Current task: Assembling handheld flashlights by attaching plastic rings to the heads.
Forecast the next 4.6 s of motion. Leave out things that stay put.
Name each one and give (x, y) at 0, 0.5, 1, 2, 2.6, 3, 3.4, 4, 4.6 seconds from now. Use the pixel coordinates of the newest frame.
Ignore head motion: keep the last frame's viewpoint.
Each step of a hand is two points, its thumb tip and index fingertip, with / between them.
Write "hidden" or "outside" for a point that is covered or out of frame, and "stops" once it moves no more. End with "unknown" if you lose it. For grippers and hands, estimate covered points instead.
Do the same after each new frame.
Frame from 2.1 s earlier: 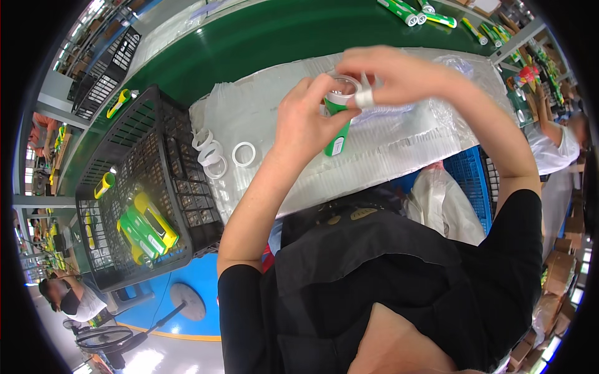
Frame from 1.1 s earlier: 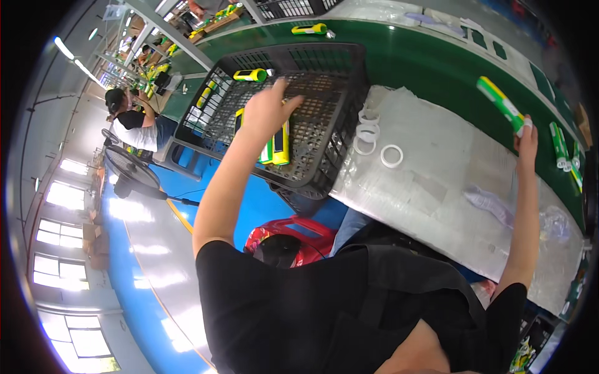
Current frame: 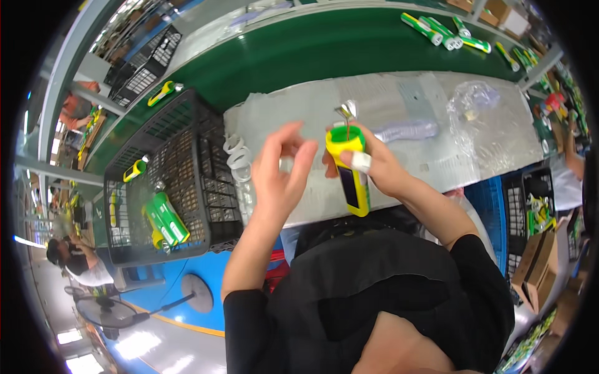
green and yellow flashlight: (351, 171) (380, 194) (396, 187) (347, 182) (345, 141) (348, 142) (358, 141) stops
white plastic ring: (271, 163) (271, 163) (271, 163) (271, 163) (314, 121) (327, 123) (359, 115) (366, 117) (370, 111)
clear round lens: hidden hidden hidden (342, 157) (342, 126) (342, 126) (359, 115) (365, 117) (367, 115)
left hand: (313, 148)/(297, 119) (375, 162)/(377, 151) (368, 146)/(364, 124) (334, 166)/(342, 146) (325, 145)/(314, 128) (338, 153)/(329, 128) (363, 147)/(361, 117) (371, 142)/(364, 118) (374, 133)/(370, 112)
right hand: (342, 146)/(332, 129) (365, 175)/(353, 161) (403, 151)/(384, 147) (342, 159)/(328, 146) (329, 138)/(324, 116) (335, 137)/(326, 102) (370, 133)/(366, 101) (387, 124)/(371, 114) (375, 115)/(390, 103)

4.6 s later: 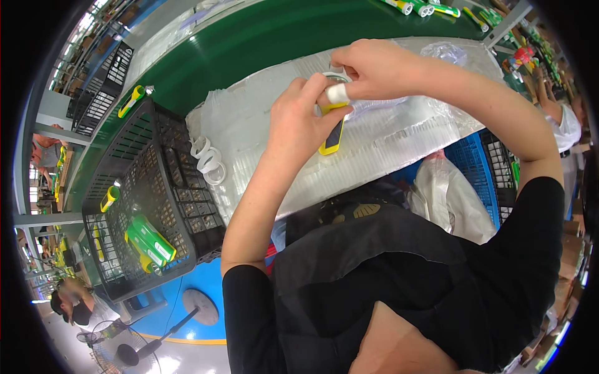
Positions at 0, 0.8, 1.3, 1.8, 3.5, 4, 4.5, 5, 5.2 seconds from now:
green and yellow flashlight: (332, 120) (333, 120) (348, 169) (296, 30) outside stops
green and yellow flashlight: (154, 238) (154, 238) (154, 238) (154, 238) (346, 173) (366, 164) (362, 170) (335, 162) (320, 129)
white plastic ring: (335, 86) (335, 87) (368, 139) (323, 23) (424, 10) stops
white plastic ring: hidden hidden hidden hidden (209, 161) (209, 161) (209, 161) (209, 161) (225, 155)
clear round lens: hidden hidden hidden hidden hidden hidden (352, 135) (315, 130) (304, 104)
left hand: (344, 108)/(336, 87) (343, 111)/(332, 92) (372, 203)/(344, 128) (146, 205)/(126, 205) (321, 126)/(334, 115) (341, 119)/(329, 95) (339, 139)/(352, 121) (301, 138)/(308, 112) (219, 143)/(203, 139)
right hand: (342, 90)/(355, 75) (334, 105)/(344, 77) (366, 143)/(337, 118) (326, 15)/(320, 18) (332, 155)/(320, 143) (369, 124)/(350, 119) (358, 136)/(339, 128) (308, 134)/(296, 126) (297, 114)/(286, 99)

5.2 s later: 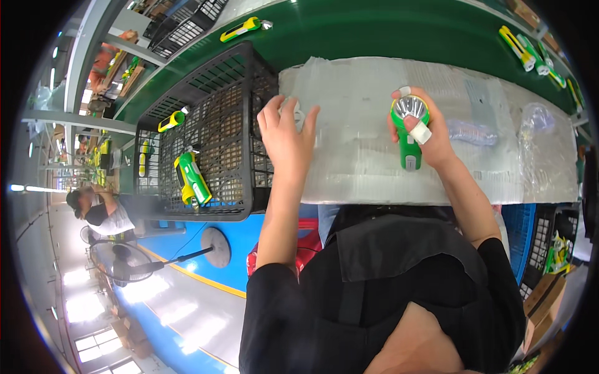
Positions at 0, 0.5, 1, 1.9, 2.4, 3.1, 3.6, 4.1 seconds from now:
green and yellow flashlight: (410, 136) (417, 129) (415, 130) (429, 135) (425, 132) (422, 132) (419, 133) (433, 131)
white plastic ring: (310, 122) (354, 126) (400, 105) (449, 116) (447, 106) (447, 113) (441, 108) (457, 110)
clear round lens: (410, 108) (419, 108) (414, 110) (446, 115) (445, 113) (444, 110) (440, 107) (456, 108)
left hand: (310, 109)/(295, 99) (360, 122)/(353, 117) (404, 134)/(395, 108) (447, 141)/(444, 115) (444, 133)/(445, 109) (442, 132)/(444, 111) (441, 130)/(442, 108) (450, 134)/(448, 84)
right hand: (403, 116)/(393, 96) (413, 115)/(403, 91) (399, 118)/(397, 93) (463, 136)/(451, 111) (437, 118)/(459, 103) (443, 137)/(453, 106) (442, 119)/(462, 97) (452, 123)/(454, 97)

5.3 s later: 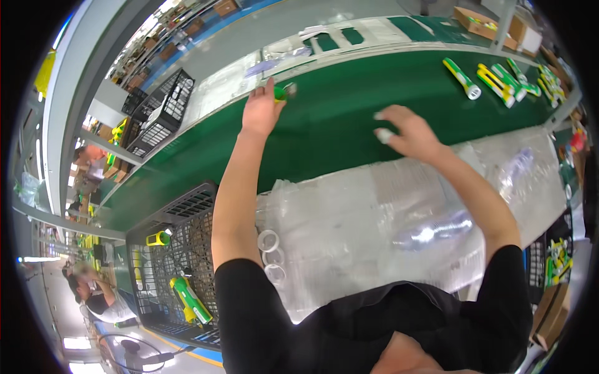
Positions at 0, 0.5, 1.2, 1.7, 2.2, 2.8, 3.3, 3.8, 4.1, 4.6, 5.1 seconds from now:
green and yellow flashlight: (272, 95) (430, 300) (416, 337) (434, 322) (410, 330) (351, 359) (366, 333) (396, 322) (405, 333) (414, 336) (408, 352)
white plastic ring: (274, 275) (274, 275) (274, 275) (274, 275) (274, 275) (297, 275) (328, 275) (374, 263) (394, 264) (418, 267) (419, 253)
clear round lens: hidden hidden hidden hidden (403, 280) (378, 256) (368, 246) (384, 253) (395, 257) (416, 257) (418, 243)
left hand: (281, 104)/(272, 79) (411, 247)/(410, 201) (400, 315)/(412, 288) (404, 245)/(401, 220) (389, 285)/(402, 262) (308, 262)/(278, 248) (338, 280)/(315, 271) (379, 278)/(374, 258) (391, 277)/(393, 259) (416, 272)/(415, 259) (418, 261)/(421, 250)
right hand: (382, 133)/(383, 115) (398, 279)/(401, 243) (388, 311)/(382, 288) (434, 277)/(423, 258) (401, 288)/(392, 267) (377, 270)/(361, 235) (361, 260)/(356, 229) (374, 267)/(366, 237) (398, 271)/(398, 237) (436, 265)/(426, 255) (412, 260)/(428, 233)

